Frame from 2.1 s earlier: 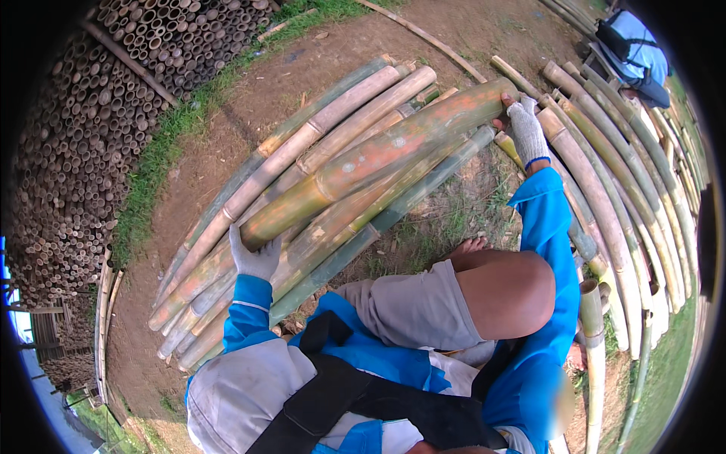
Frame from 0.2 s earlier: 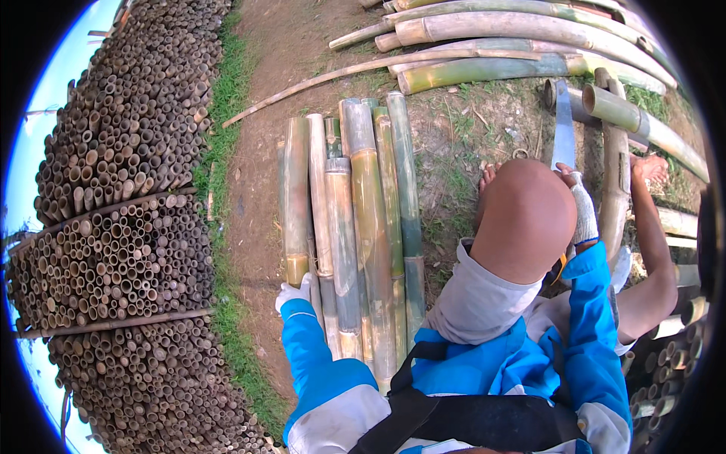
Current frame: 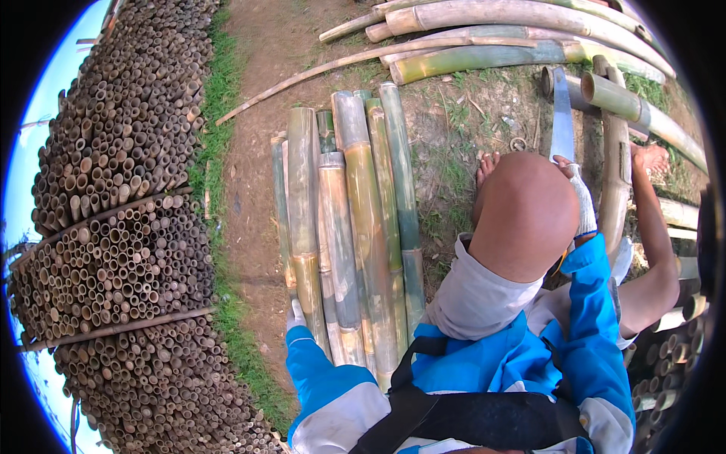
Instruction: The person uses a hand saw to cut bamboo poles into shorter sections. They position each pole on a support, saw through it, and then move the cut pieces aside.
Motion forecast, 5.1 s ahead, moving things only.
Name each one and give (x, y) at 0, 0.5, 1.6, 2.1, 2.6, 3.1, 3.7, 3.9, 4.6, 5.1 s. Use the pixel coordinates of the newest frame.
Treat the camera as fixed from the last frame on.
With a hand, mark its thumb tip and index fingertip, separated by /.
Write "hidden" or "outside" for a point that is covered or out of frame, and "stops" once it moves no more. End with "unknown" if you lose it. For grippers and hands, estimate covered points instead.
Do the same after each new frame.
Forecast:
short cut bamboo section: (304, 233) (310, 242) (294, 222) (306, 156) stops
long bamboo pole: (667, 131) (667, 131) (667, 131) (667, 131) (667, 131) hidden (633, 132) (646, 139) (641, 138) (624, 130)
left hand: (290, 298)/(296, 310) (304, 319)/(305, 334) (299, 289)/(285, 302) (324, 203)/(295, 195) (581, 98)/(586, 56) (588, 116)/(591, 82) (383, 124)/(383, 91) (418, 115)/(423, 71) (534, 122)/(542, 97) (497, 115)/(502, 93)
right hand: (561, 165)/(553, 157) (546, 168)/(539, 160) (537, 178)/(533, 172) (579, 187)/(584, 178) (607, 169)/(618, 171) (605, 170)/(617, 174) (613, 169)/(618, 173) stops

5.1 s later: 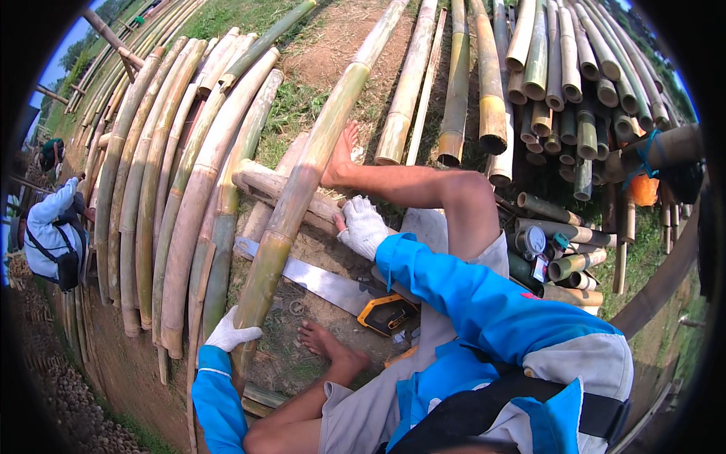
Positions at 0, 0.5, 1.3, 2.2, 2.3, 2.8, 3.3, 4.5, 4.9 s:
long bamboo pole: (302, 187) (295, 196) (284, 220) (318, 173) stops
thin bamboo measuring stick: (196, 318) (196, 318) (196, 318) (196, 318) (183, 338) (179, 345) outside (501, 21) (475, 50)
left hand: (261, 334)/(247, 305) (271, 318)/(237, 289) (273, 311)/(241, 286) (212, 316)/(193, 301) (216, 317)/(193, 297) (188, 326)/(175, 315) (252, 315)/(247, 290) (425, 200)/(386, 162) (426, 169)/(404, 159)
right hand: (336, 219)/(343, 207) (338, 216)/(344, 203) (342, 210)/(347, 195) (349, 212)/(351, 198) (346, 217)/(350, 202) (335, 218)/(341, 201) (307, 278)/(278, 256) (351, 270)/(364, 226) (371, 227)/(385, 197)

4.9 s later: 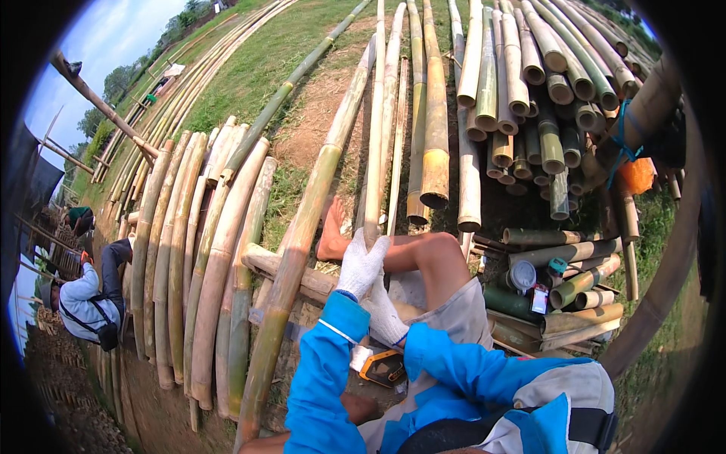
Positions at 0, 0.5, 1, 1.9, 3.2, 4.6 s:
thin bamboo measuring stick: (377, 125) (365, 142) (295, 216) (312, 172) (311, 163) (293, 206)
hand saw with yellow and black handle: (358, 356) (358, 356) (358, 356) (344, 348) (344, 349) (362, 342)
left hand: (386, 237)/(371, 230) (367, 234)/(362, 239) (294, 265)/(292, 261) (289, 283)/(277, 271) (298, 260)/(281, 258) (288, 294)/(280, 270)
right hand: (349, 294)/(364, 265) (349, 269)/(333, 272) (311, 312)/(319, 298) (400, 385)/(389, 372) (395, 386)/(381, 375) (430, 374)/(417, 356)

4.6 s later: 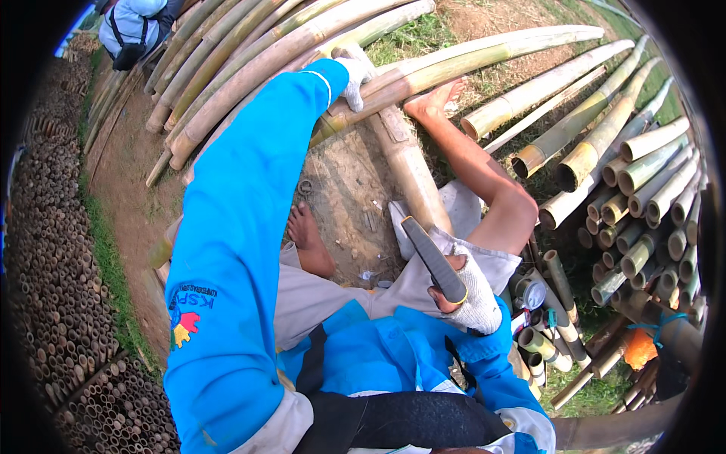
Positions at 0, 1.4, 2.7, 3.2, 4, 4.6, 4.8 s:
long bamboo pole: (380, 99) (380, 99) (362, 107) (362, 109) (364, 117) (364, 111) (362, 109)
thin bamboo measuring stick: (465, 49) (464, 29) (446, 25) stops
hand saw with yellow and black handle: (399, 213) (360, 158) (300, 157) (325, 192) (352, 230) (355, 246) (294, 137)
left hand: (356, 111)/(364, 85) (359, 75)/(369, 54) (273, 181)/(266, 146) (274, 178)/(264, 150) stops
right hand: (428, 299)/(433, 272) (385, 230)/(387, 203) (343, 229)/(349, 189) (360, 272)/(364, 234) (374, 303)/(375, 273) (369, 324)/(374, 289) (330, 220)/(334, 179)

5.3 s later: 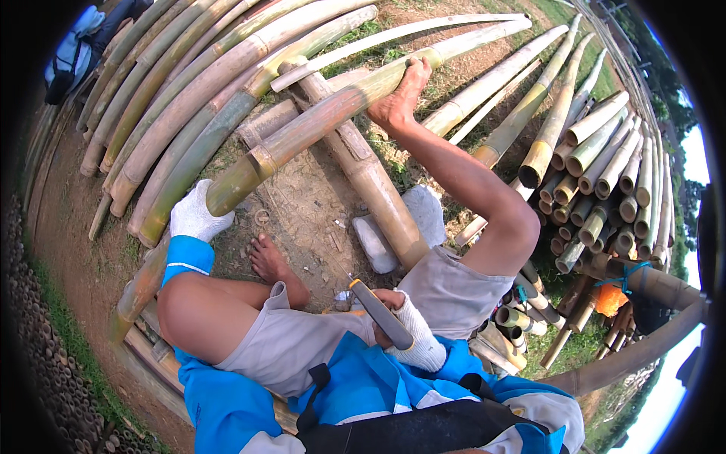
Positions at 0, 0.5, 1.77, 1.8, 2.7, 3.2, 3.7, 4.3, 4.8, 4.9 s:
long bamboo pole: (312, 125) (308, 128) (304, 134) (304, 133) (309, 127) (314, 121) (329, 110) (320, 117) (312, 129) (313, 129)
hand saw with yellow and black handle: (331, 252) (344, 261) (345, 270) (343, 266) (266, 162) (263, 174) (316, 252) (332, 268) (305, 218) (343, 258)
right hand: (360, 326)/(360, 284) (377, 338)/(376, 308) (376, 328)/(374, 293) (372, 321)/(370, 287) (306, 224)/(300, 189) (299, 244)/(298, 201) (345, 301)/(346, 267) (344, 312)/(345, 275) (350, 298)/(349, 260) (381, 324)/(381, 291)

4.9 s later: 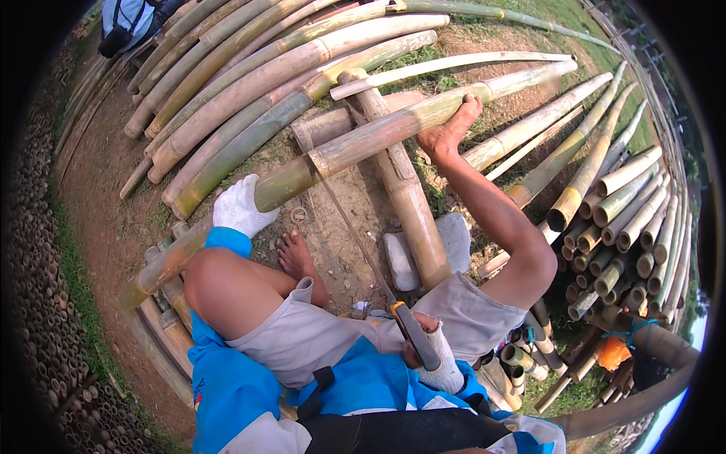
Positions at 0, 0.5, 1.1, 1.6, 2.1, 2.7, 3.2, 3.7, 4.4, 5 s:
hand saw with yellow and black handle: (372, 267) (331, 189) (336, 202) (332, 189) (330, 187) (386, 247) (334, 183) (315, 175) (352, 235) (354, 240)
left hand: (275, 207)/(256, 178) (275, 206)/(258, 184) (276, 205)/(257, 180) (277, 202)/(259, 185) (277, 207)/(259, 179) (278, 206)/(262, 182) (274, 207)/(259, 176) (264, 193)/(256, 168) (267, 197)/(254, 176) (268, 200)/(254, 173)
right hand: (396, 336)/(402, 305) (363, 269)/(365, 241) (367, 280)/(374, 243) (368, 265)/(372, 231) (365, 250)/(375, 215) (432, 308)/(446, 285) (367, 232)/(371, 203) (339, 228)/(345, 197) (379, 299)/(387, 270) (386, 306)/(390, 277)

